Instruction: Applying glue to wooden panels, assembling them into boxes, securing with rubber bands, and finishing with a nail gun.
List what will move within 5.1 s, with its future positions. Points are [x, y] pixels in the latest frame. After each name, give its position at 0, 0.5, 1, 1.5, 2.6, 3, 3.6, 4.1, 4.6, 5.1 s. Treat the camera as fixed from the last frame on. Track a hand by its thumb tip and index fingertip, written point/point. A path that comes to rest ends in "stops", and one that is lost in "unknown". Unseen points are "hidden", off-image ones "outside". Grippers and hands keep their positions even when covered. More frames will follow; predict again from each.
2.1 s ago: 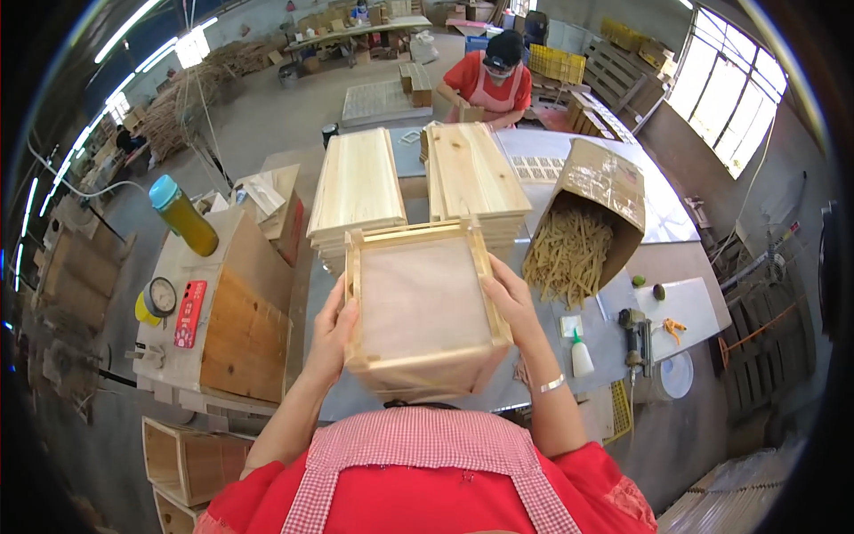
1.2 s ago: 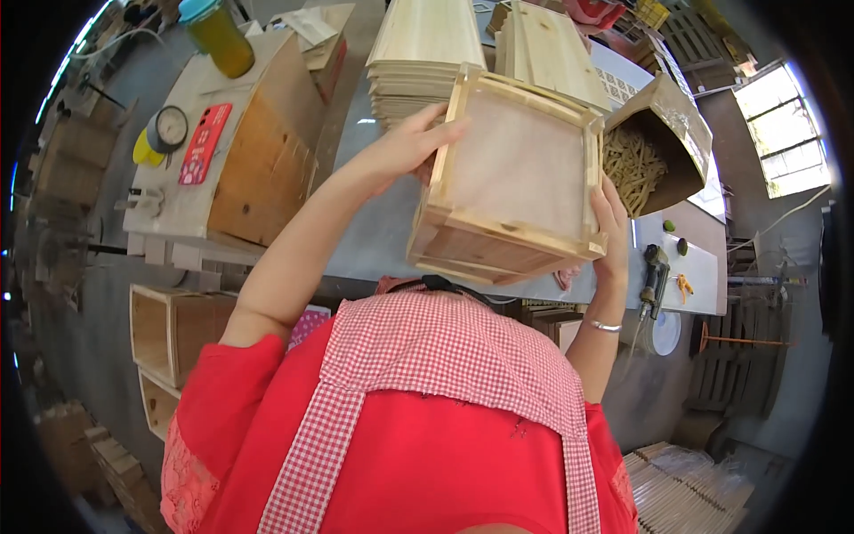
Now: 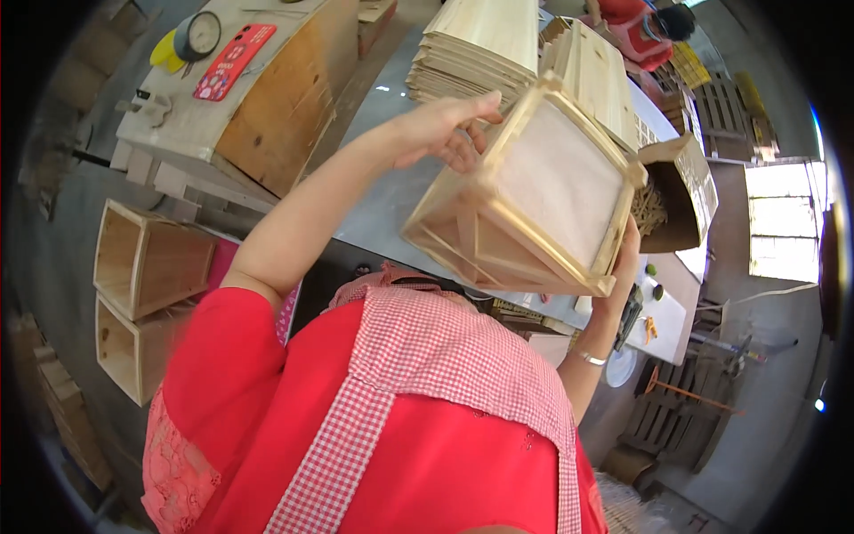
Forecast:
tapered wooden box: [531, 190] [551, 192] [534, 188] [519, 198] [546, 182] [527, 194] [513, 191] [509, 188] [513, 187] [506, 166]
tan rubber band: hidden hidden hidden hidden hidden hidden hidden hidden [468, 159] [513, 119]
left hand: [496, 100]/[495, 130] [519, 126]/[523, 126] [471, 113]/[476, 133] [470, 145]/[492, 177] [459, 166]/[480, 162] [472, 137]/[483, 140] [440, 201]/[451, 137] [401, 183]/[432, 120] [442, 105]/[473, 89] [509, 30]/[513, 38]
right hand: [630, 235]/[619, 212] [624, 227]/[628, 202] [604, 231]/[604, 204] [548, 261]/[536, 246] [585, 272]/[579, 252] [596, 254]/[606, 224] [488, 211]/[476, 174] [493, 212]/[476, 174] [491, 213]/[479, 175] [493, 223]/[481, 177]

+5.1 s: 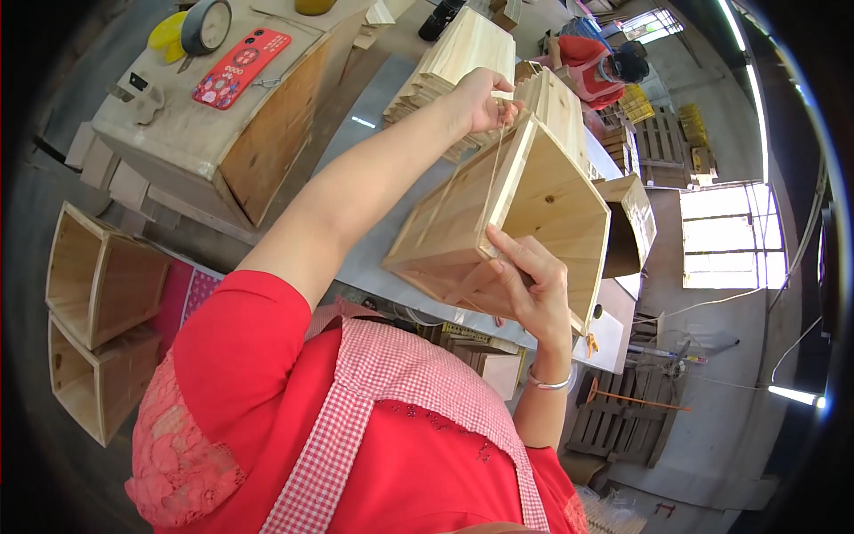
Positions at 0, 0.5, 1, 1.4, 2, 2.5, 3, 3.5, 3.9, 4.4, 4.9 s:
tapered wooden box: [514, 220] [520, 221] [522, 226] [502, 216] [522, 225] [524, 223] [532, 232] [561, 253] [574, 253] [572, 251] [564, 243]
tan rubber band: [495, 167] [495, 167] hidden hidden hidden [547, 243] [555, 248] [559, 323] [559, 313] [565, 322] [564, 320]
left hand: [508, 87]/[505, 92] [523, 108]/[520, 106] [526, 112]/[519, 112] [508, 91]/[499, 88] [612, 202]/[591, 186] [589, 222]/[593, 189] [593, 224]/[593, 191] [607, 240]/[614, 207] [576, 302]/[592, 283] [553, 323]/[572, 305] [553, 329]/[560, 311]
right hand: [497, 266]/[494, 228] [492, 265]/[488, 230] [602, 224]/[604, 209] [599, 219]/[595, 203] [584, 226]/[565, 228] [587, 207]/[579, 202] [586, 233]/[585, 219] [576, 315]/[563, 310] [560, 318]/[559, 314] [561, 324]/[581, 308] [557, 324]/[579, 309]

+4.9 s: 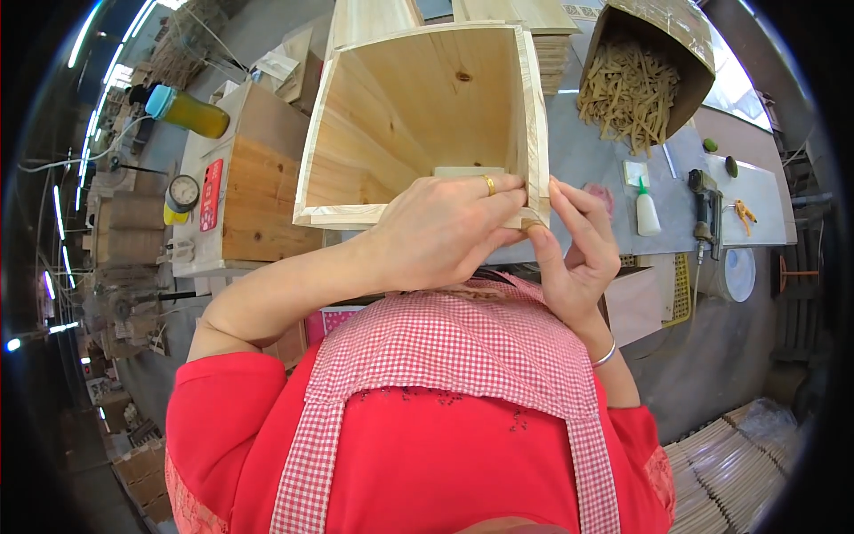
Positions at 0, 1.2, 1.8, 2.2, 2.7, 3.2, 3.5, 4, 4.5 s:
tapered wooden box: [422, 127] [414, 129] [435, 133] [419, 129] [425, 131] [420, 129] [428, 136] [383, 146] [391, 137]
left hand: [511, 240]/[513, 207] [524, 243]/[500, 214] [536, 238]/[514, 222] [532, 232]/[500, 215] [529, 234]/[511, 211] [511, 223]/[506, 194] [334, 117]/[342, 111] [285, 145]/[291, 146] [376, 108]/[354, 88]
right hand: [533, 227]/[551, 187] [550, 139]/[536, 123] [541, 194]/[534, 183] [714, 231]/[724, 221] [561, 237]/[557, 195] [526, 237]/[555, 191] [529, 213]/[562, 175] [520, 92]/[509, 71] [496, 41]/[494, 44]

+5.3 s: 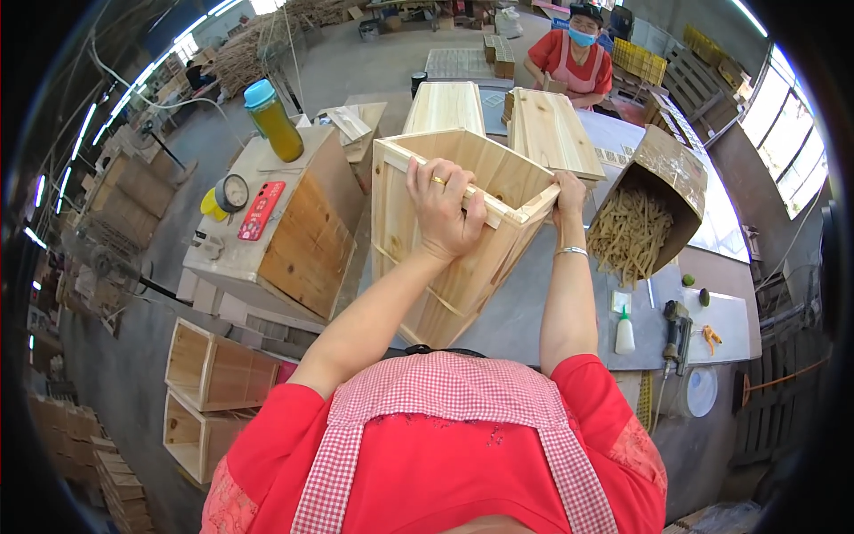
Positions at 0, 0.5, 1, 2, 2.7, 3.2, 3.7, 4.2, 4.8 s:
tapered wooden box: [458, 230] [463, 227] [461, 229] [456, 229] [447, 237] [457, 239] [441, 242] stops
left hand: [481, 197]/[470, 182] [487, 192]/[475, 180] [484, 195]/[472, 179] [460, 214]/[456, 201] [462, 306]/[454, 270] [367, 217]/[347, 188] [378, 189]/[388, 199] [374, 189]/[387, 198] [369, 192]/[379, 202]
right hand: [552, 175]/[551, 179] [561, 175]/[551, 168] [569, 182]/[554, 167] [568, 177]/[555, 174] [542, 158]/[531, 166] [563, 193]/[551, 207] [523, 160]/[520, 143] [532, 274]/[530, 249] [511, 282]/[517, 248]

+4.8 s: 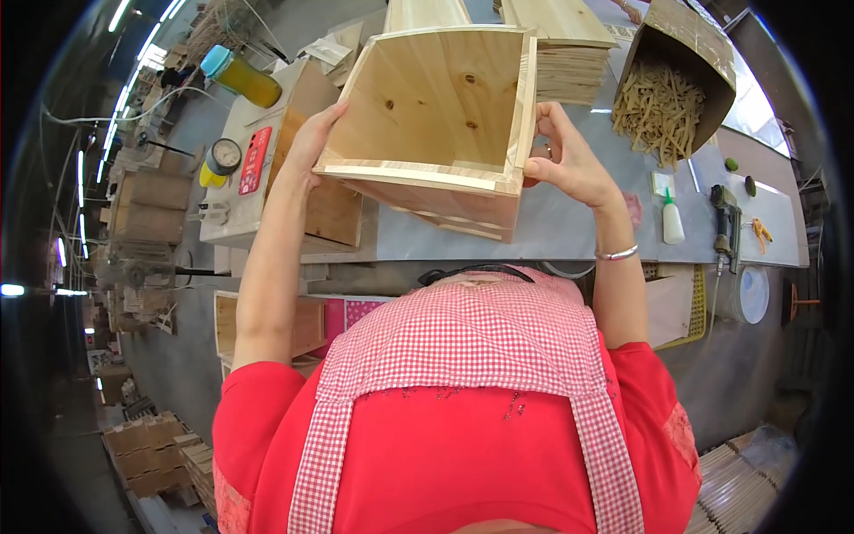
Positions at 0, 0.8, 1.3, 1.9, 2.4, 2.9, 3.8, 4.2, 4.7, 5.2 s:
tapered wooden box: [434, 131] [468, 119] [457, 121] [445, 116] [445, 115] [481, 118] [476, 108] [511, 124] [453, 130] [453, 125]
left hand: [345, 103]/[363, 111] [514, 207]/[479, 177] [511, 190]/[458, 191] [521, 194]/[479, 193] [578, 182]/[537, 162] [388, 38]/[390, 50] [477, 37]/[460, 18] [516, 58]/[504, 44] [475, 38]/[473, 16] [495, 40]/[493, 28]
right hand: [519, 159]/[523, 121] [567, 71]/[563, 65] [519, 28]/[512, 35] [519, 41]/[535, 50] [511, 30]/[537, 33] [532, 16]/[536, 28] [528, 26]/[534, 24] [520, 29]/[517, 29] [550, 42]/[545, 48] [523, 70]/[529, 56]

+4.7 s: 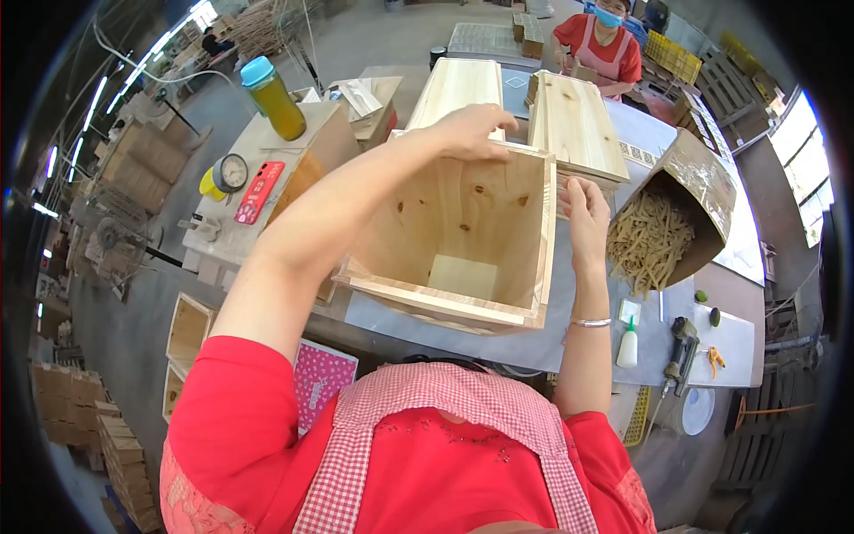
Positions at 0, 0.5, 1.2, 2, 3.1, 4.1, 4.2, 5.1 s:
tapered wooden box: [456, 238] [458, 234] [450, 254] [447, 266] [454, 268] [466, 256] [468, 255] [449, 266]
white glue bottle with green nozzle: [627, 347] [627, 347] [627, 347] [628, 341] [616, 217] [626, 196] [614, 197] [593, 213]
left hand: [507, 155]/[513, 130] [524, 161]/[526, 147] [462, 170]/[442, 154] [456, 178]/[434, 163] [486, 176]/[474, 165] [500, 179]/[488, 165] [499, 178]/[487, 166] [483, 174]/[471, 162]
right hand: [573, 181]/[565, 181] [540, 206]/[549, 189] [536, 239]/[541, 210] [619, 340]/[633, 349] [608, 241]/[642, 206] [639, 200]/[656, 179] [633, 199]/[651, 178] [592, 223]/[629, 197]

